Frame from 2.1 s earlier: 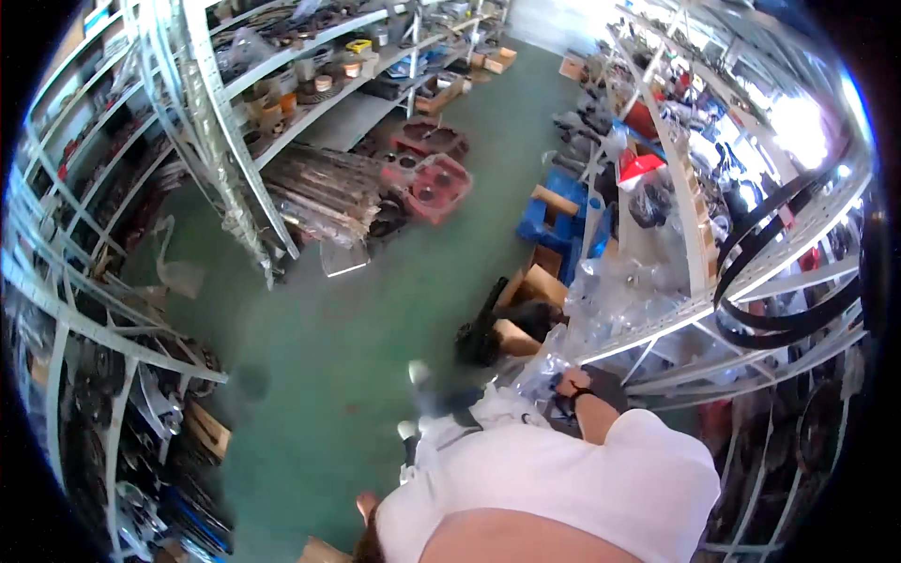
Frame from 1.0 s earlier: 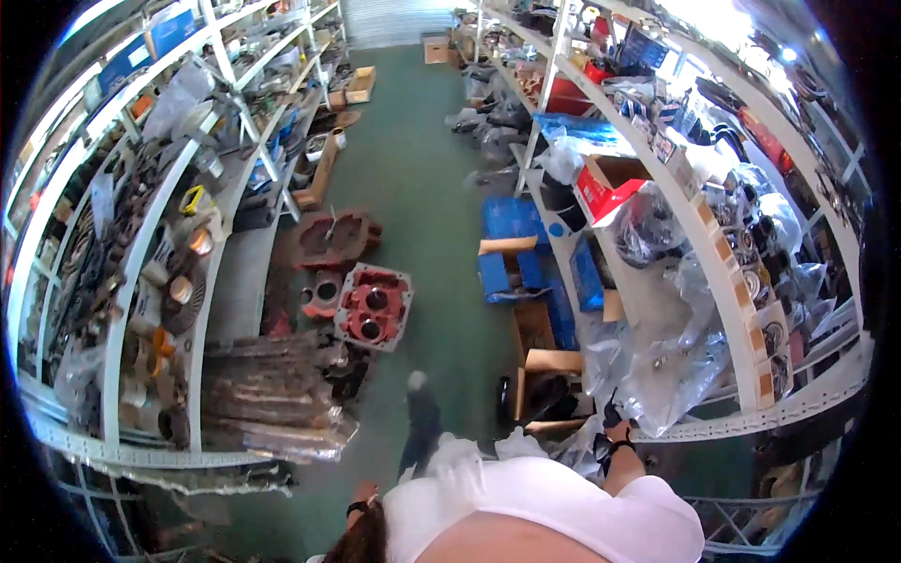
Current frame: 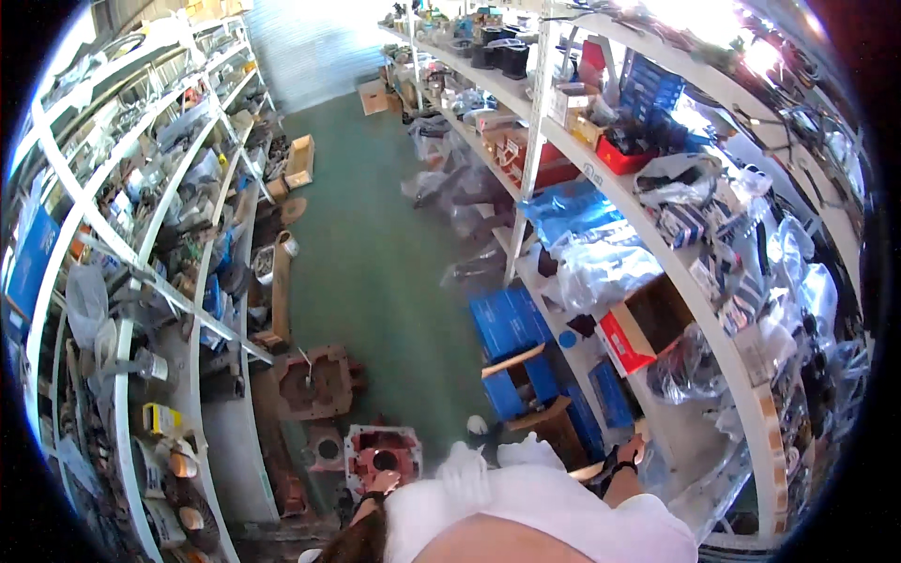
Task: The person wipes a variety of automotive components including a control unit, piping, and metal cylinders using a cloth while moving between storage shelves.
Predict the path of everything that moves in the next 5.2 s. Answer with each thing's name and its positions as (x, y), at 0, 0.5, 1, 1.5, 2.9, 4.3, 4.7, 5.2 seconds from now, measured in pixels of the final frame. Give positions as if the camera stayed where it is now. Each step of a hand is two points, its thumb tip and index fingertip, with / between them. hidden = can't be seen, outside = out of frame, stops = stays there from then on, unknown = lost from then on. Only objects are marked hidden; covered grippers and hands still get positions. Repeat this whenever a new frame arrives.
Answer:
dark gray cloth: (596, 411) (590, 380) (552, 345) (513, 309) (453, 155) (365, 103) (369, 91) (403, 71)
left hand: (397, 478)/(396, 481) (385, 413)/(384, 420) (345, 358)/(346, 362) (349, 360)/(352, 361) (341, 200)/(340, 200) (362, 109)/(363, 109) (364, 90)/(365, 90) (398, 70)/(401, 68)
right hand: (628, 443)/(632, 440) (602, 402)/(611, 395) (573, 351)/(578, 349) (536, 287)/(540, 288) (452, 159)/(458, 157) (368, 96)/(371, 93) (379, 90)/(381, 88) (420, 57)/(428, 54)

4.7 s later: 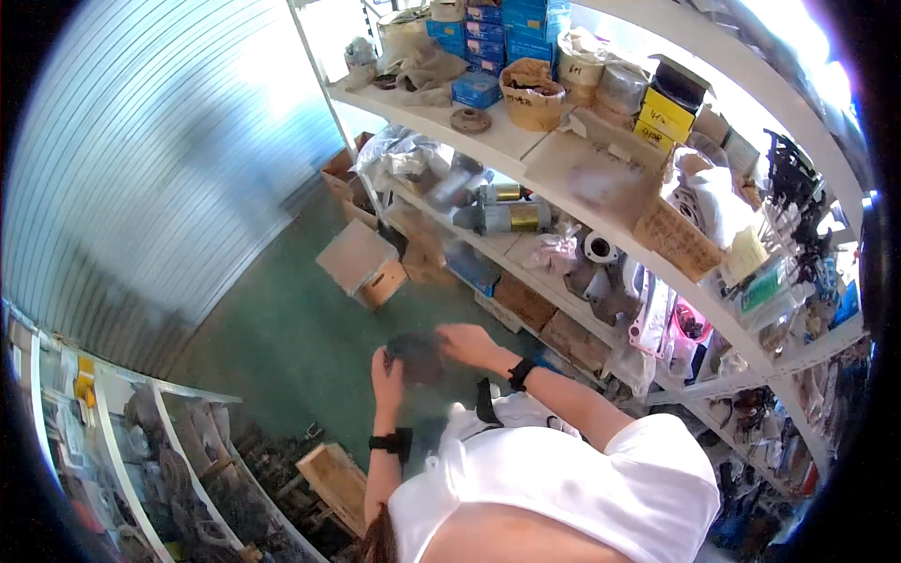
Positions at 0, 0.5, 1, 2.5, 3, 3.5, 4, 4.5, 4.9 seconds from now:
dark gray cloth: (415, 358) (477, 260) (514, 236) (577, 221) (542, 194) (587, 192) (559, 196) (541, 201) (592, 224)
tan paper sheet: (591, 166) (591, 166) (610, 143) (646, 162) (642, 166) (642, 159) (627, 157) (621, 154) (638, 155)
clear plastic bag with rings: (598, 186) (598, 186) (627, 176) (648, 184) (642, 184) (643, 179) (632, 177) (629, 176) (641, 174)
left hand: (400, 363)/(395, 350) (457, 260)/(455, 246) (509, 231)/(509, 221) (601, 250)/(609, 216) (562, 207)/(572, 178) (576, 168)/(586, 152) (568, 214)/(590, 189) (553, 194)/(557, 168) (621, 247)/(626, 230)
right hand: (445, 348)/(440, 334) (560, 238)/(573, 217) (628, 223)/(652, 195) (647, 227)/(677, 207) (636, 219)/(662, 201) (609, 203)/(636, 180) (612, 215)/(642, 195) (613, 222)/(639, 202) (626, 215)/(644, 207)

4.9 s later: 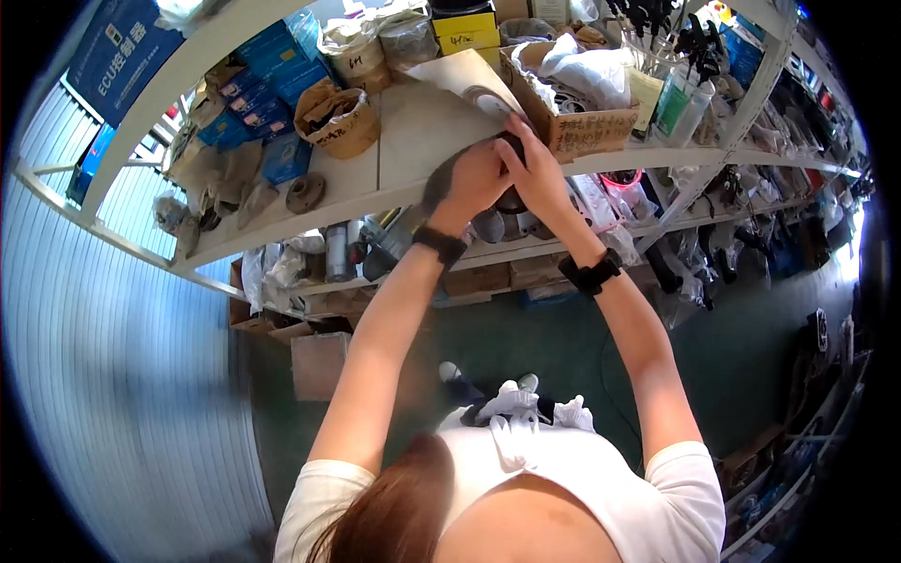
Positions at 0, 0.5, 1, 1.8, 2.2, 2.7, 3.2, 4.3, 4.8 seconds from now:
dark gray cloth: (479, 176) (437, 197) (442, 214) (456, 193) (472, 200) (433, 196) (471, 202) (427, 194) (507, 234)
tan paper sheet: (472, 87) (452, 123) stops
clear plastic bag with rings: (490, 104) (461, 137) stops
left hand: (519, 172)/(509, 155) (458, 205)/(451, 186) (453, 204)/(448, 175) (468, 211)/(447, 184) (511, 210)/(497, 176) (446, 215)/(433, 192) (501, 213)/(490, 186) (439, 220)/(425, 195) (521, 273)/(507, 227)
right hand: (503, 146)/(511, 124) (447, 190)/(445, 181) (446, 190)/(443, 175) (456, 191)/(455, 176) (507, 188)/(512, 168) (441, 198)/(443, 182) (502, 194)/(505, 173) (428, 188)/(424, 175) (521, 230)/(515, 209)

